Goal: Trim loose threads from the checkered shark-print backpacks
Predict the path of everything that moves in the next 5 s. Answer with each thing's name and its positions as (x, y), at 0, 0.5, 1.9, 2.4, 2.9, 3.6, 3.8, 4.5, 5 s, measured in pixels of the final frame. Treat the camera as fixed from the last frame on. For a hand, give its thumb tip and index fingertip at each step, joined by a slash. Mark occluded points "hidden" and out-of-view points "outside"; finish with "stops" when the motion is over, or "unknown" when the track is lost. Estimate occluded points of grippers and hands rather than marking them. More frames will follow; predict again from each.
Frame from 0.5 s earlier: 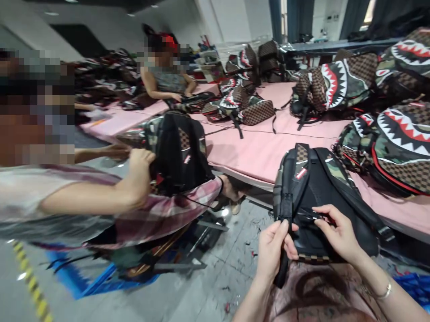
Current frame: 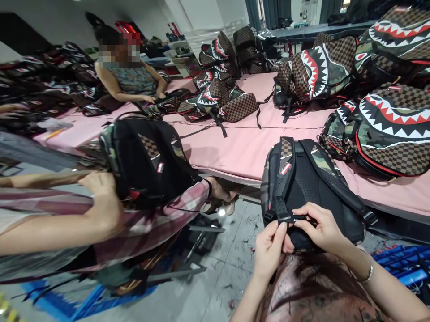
thread snips with red grip: (300, 217) (307, 212) (308, 213) (308, 215) (376, 210) (351, 218) (353, 207) (352, 201) (354, 201)
left hand: (288, 225)/(293, 237) (289, 220)/(295, 230) (294, 222)/(292, 217) (295, 226)/(293, 220) (322, 243)/(322, 245) (330, 209)/(331, 211) (326, 204)/(324, 208) (323, 201)/(327, 205) (339, 213)/(332, 200)
right hand: (297, 221)/(294, 218) (307, 212)/(303, 211) (316, 214)/(312, 211) (316, 217)/(314, 217) (377, 213)/(369, 208) (343, 219)/(337, 219) (354, 210)/(346, 202) (359, 204)/(354, 200) (363, 206)/(358, 203)

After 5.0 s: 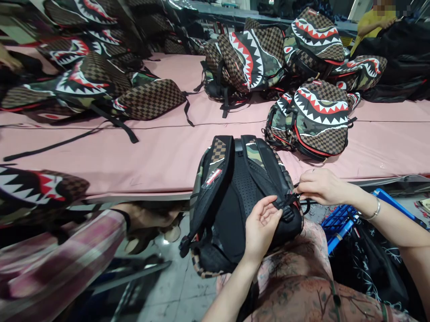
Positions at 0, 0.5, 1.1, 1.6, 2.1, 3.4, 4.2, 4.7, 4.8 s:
checkered shark-print backpack: (242, 200) (242, 200) (246, 187) (245, 179) (246, 202) (242, 199) (242, 201) stops
thread snips with red grip: (294, 194) (296, 195) (305, 192) (293, 196) (301, 198) (289, 190) (293, 196) stops
left hand: (282, 211)/(276, 199) (282, 212)/(276, 200) (273, 204)/(268, 195) unknown
right hand: (300, 198)/(298, 195) (303, 199)/(299, 195) (297, 211)/(290, 190) (287, 214)/(287, 211) (298, 202)/(296, 194) (294, 190)/(293, 188) (283, 201)/(284, 200) (280, 202)/(285, 203) (283, 201)/(285, 198)

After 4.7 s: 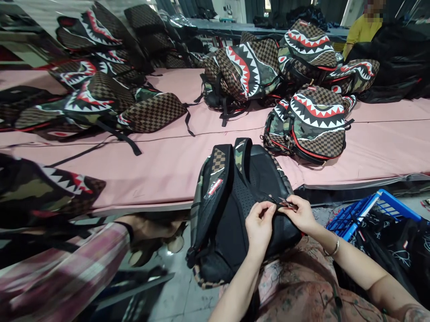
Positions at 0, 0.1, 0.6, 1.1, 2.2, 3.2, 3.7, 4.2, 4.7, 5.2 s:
checkered shark-print backpack: (242, 210) (242, 210) (244, 209) (243, 208) (246, 206) stops
thread snips with red grip: (289, 205) (290, 203) (285, 200) (288, 205) (294, 201) (291, 203) (292, 204) (304, 204) (301, 207) (299, 209)
left hand: (274, 206)/(275, 207) (272, 206)/(273, 207) (273, 205)/(272, 207) (260, 201)/(269, 207) (278, 204)/(279, 204) (282, 206)/(282, 203) (282, 205)/(281, 203) (285, 203)/(281, 208) (284, 208)/(284, 207) (285, 209)/(284, 207)
right hand: (280, 209)/(285, 210) (282, 208)/(284, 205) (286, 203)/(289, 200) (284, 209)/(284, 207) (285, 206)/(289, 207) (298, 208)/(295, 204) (299, 208)/(296, 205) (299, 205)/(297, 201) (303, 210)/(299, 208) (301, 211)/(296, 209)

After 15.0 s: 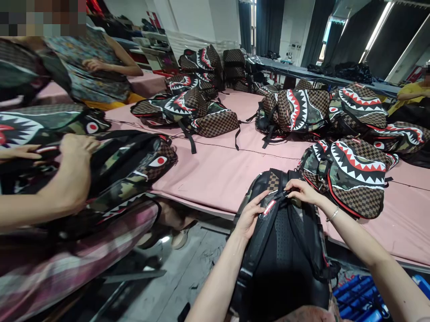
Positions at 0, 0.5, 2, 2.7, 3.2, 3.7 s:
checkered shark-print backpack: (282, 246) (280, 245) (281, 238) (289, 215) (290, 247) (291, 256)
thread snips with red grip: (286, 194) (278, 195) (286, 205) (277, 212) (309, 196) (292, 219)
left hand: (266, 210)/(269, 191) (266, 212)/(269, 193) (267, 201)/(271, 191) unknown
right hand: (287, 196)/(287, 192) (283, 198)/(283, 195) (280, 211)/(276, 199) (282, 209)/(280, 205) (305, 197)/(307, 197) (292, 226)/(293, 221)

